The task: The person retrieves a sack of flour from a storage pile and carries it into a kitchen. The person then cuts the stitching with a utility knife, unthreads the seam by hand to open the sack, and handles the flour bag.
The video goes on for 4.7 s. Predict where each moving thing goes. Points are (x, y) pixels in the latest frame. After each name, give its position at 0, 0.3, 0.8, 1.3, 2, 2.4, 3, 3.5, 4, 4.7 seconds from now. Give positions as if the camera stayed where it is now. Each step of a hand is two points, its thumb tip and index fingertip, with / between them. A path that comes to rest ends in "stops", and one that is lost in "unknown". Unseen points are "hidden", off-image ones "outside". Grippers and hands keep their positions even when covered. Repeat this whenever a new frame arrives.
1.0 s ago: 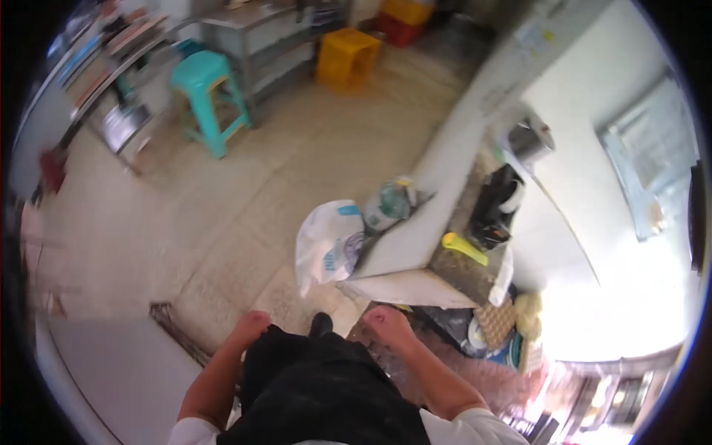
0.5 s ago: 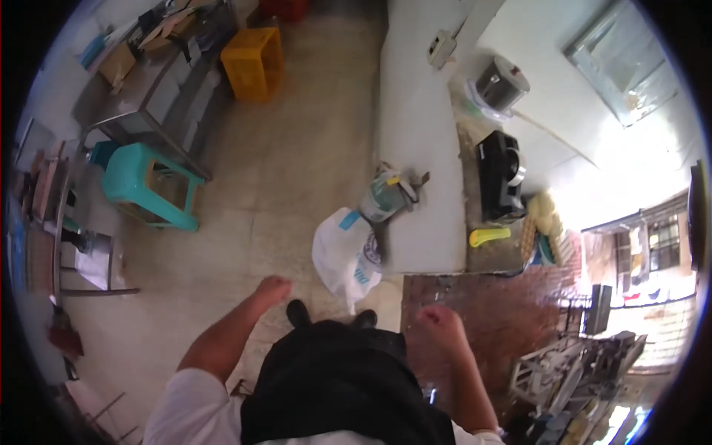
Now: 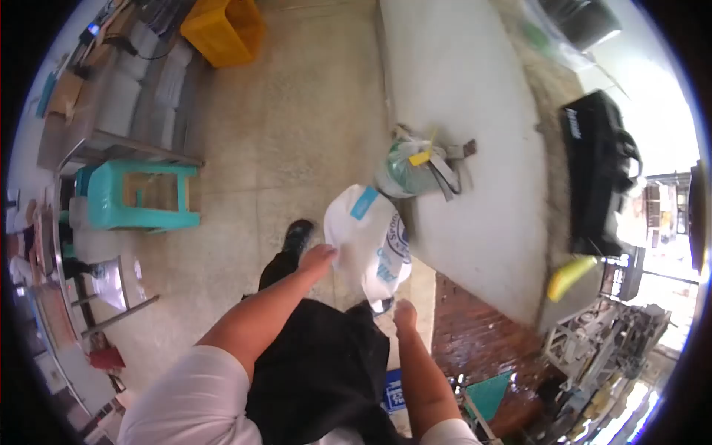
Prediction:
white flour sack with blue print: (369, 243) (368, 241) (367, 243) (367, 247) (375, 269) (357, 264) (349, 233) (347, 237) stops
left hand: (337, 255)/(330, 253) (339, 251)/(337, 253) (332, 225)/(333, 233) (330, 216)/(327, 219) (333, 260)/(330, 272) (321, 244)/(317, 252) (323, 260)/(338, 236) (341, 276)/(350, 256) (362, 276)/(365, 264) (365, 265)/(359, 263)
right hand: (394, 305)/(395, 303) (382, 292)/(375, 294) (385, 287)/(379, 287) (387, 310)/(377, 311) (397, 341)/(392, 349) (388, 337)/(399, 337) (326, 268)/(329, 254) (365, 286)/(374, 282) (352, 270)/(365, 256) (362, 293)/(384, 290)

